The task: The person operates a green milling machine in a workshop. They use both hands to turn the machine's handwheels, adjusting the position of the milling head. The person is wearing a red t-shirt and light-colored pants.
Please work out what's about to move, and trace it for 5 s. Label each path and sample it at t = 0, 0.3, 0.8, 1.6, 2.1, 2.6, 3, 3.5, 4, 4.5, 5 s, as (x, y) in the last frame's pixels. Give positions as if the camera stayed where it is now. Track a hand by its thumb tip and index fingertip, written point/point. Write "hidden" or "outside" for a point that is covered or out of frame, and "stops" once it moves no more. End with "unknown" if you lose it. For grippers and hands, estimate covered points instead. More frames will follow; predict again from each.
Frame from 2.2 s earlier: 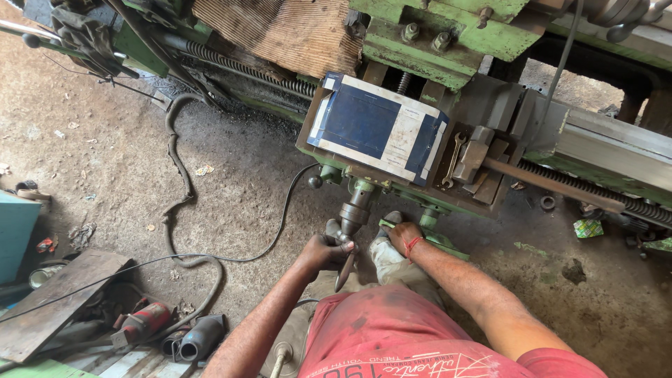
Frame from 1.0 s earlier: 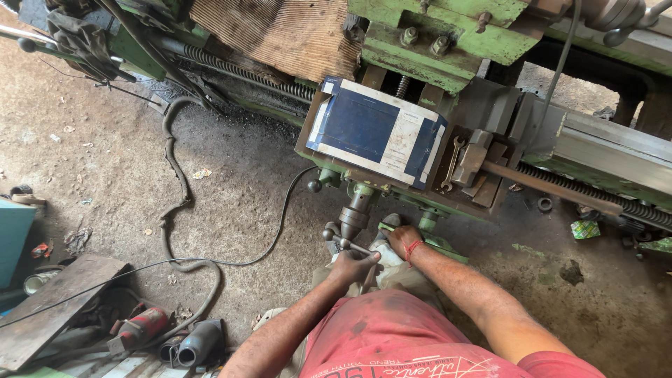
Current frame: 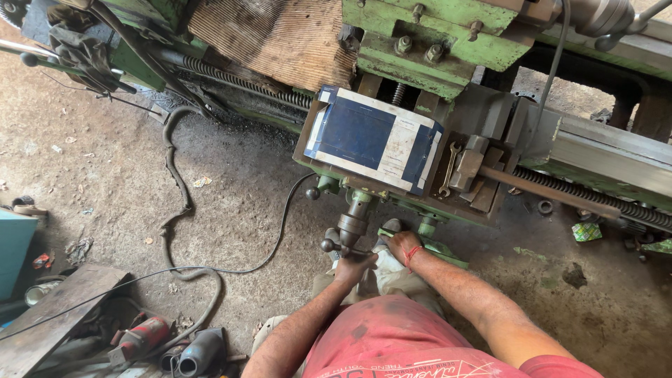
left hand: (375, 257)/(372, 258) (371, 256)/(364, 257) (361, 250)/(349, 251) (335, 246)/(331, 239) (330, 242)/(322, 237) (324, 245)/(315, 241) (326, 249)/(314, 243) (325, 247)/(315, 246) (315, 240)/(321, 250) (324, 244)/(327, 258) (336, 251)/(335, 262)

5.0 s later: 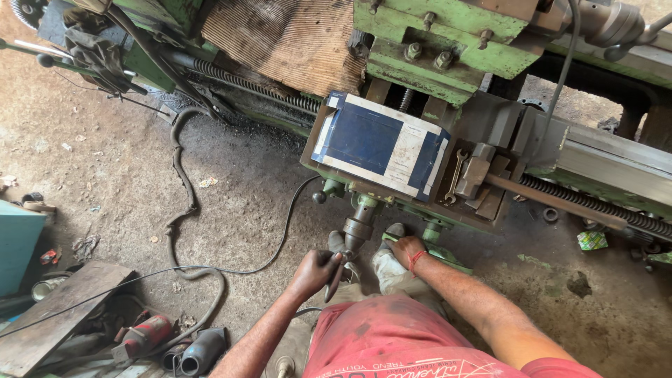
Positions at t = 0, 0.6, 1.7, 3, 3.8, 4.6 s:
left hand: (340, 254)/(339, 265) (356, 262)/(354, 274) (380, 264)/(380, 273) (373, 261)/(363, 259) (354, 258)/(347, 247) (335, 246)/(327, 241)

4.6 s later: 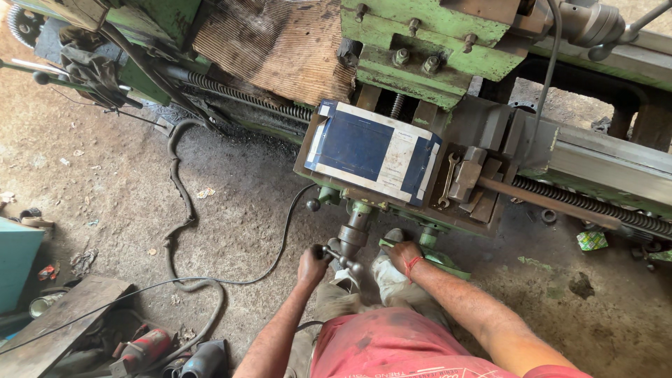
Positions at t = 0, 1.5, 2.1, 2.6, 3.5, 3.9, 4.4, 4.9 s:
left hand: (332, 254)/(325, 249) (319, 251)/(324, 261) (336, 264)/(336, 273) (354, 274)/(350, 279) (374, 281)/(367, 286) (378, 281)/(373, 286) (381, 279)/(378, 282) (376, 275)/(368, 273)

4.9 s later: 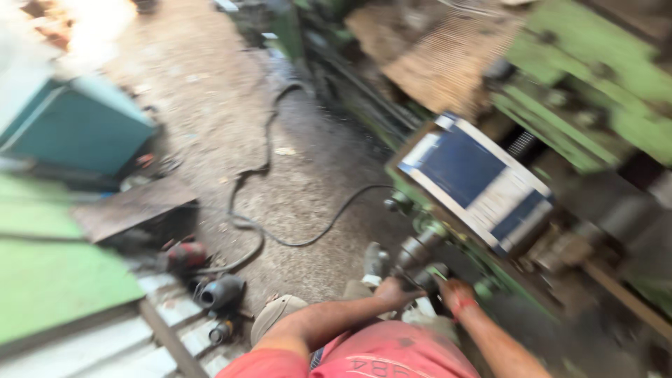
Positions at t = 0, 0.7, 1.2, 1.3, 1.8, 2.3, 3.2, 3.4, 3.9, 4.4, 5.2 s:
steel ball crank handle: (399, 273) (400, 274) (398, 276) (396, 274) (400, 272) (398, 276) (413, 281) (413, 281) (411, 276) (407, 278) (414, 276)
left hand: (424, 296)/(415, 292) (414, 281)/(403, 282) (400, 271)/(404, 262) (396, 268)/(399, 260) (401, 266)/(393, 252) (398, 269)/(383, 249) (407, 273)/(389, 267) (407, 274)/(390, 272) (396, 255)/(397, 271) (404, 265)/(405, 281) (422, 285)/(421, 295)
right hand: (439, 283)/(429, 270) (447, 292)/(439, 279) (448, 284)/(437, 275) (450, 285)/(438, 274) (452, 286)/(438, 273) (448, 286)/(439, 278) (449, 289)/(446, 285) (447, 288)/(447, 287) (446, 285)/(448, 288) stops

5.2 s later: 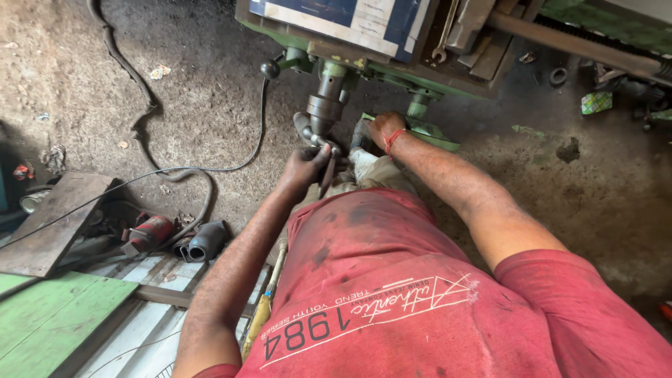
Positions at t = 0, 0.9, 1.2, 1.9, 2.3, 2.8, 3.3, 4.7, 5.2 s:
left hand: (327, 145)/(335, 154) (344, 149)/(345, 156) (344, 145)/(348, 150) (344, 146)/(339, 146) (340, 143)/(334, 144) (335, 137)/(328, 147) (323, 140)/(314, 133) (311, 142)/(290, 135) (305, 139)/(280, 137)
right hand: (378, 129)/(380, 131) (360, 127)/(370, 129) (362, 124)/(366, 124) (375, 126)/(358, 118) (378, 127)/(359, 117) (381, 128)/(360, 115) (381, 126)/(359, 115) (372, 133)/(364, 128) (375, 133)/(376, 134)

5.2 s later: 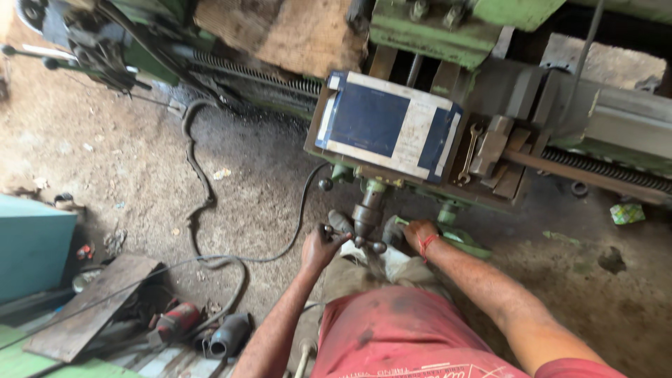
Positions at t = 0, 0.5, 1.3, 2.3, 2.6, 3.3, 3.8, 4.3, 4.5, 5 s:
left hand: (350, 237)/(327, 233) (350, 234)/(332, 237) (349, 237)/(362, 250) (380, 245)/(386, 254) (388, 245)/(390, 250) (392, 244)/(393, 250) (394, 243)/(389, 247) (383, 237)/(381, 243) (379, 236)/(370, 237) (351, 231)/(360, 229)
right hand: (409, 232)/(411, 233) (404, 226)/(409, 228) (412, 230)/(413, 232) (405, 231)/(406, 230) (396, 229)/(396, 226) (401, 225)/(399, 222) (405, 228)/(406, 228) (412, 230)/(414, 232) stops

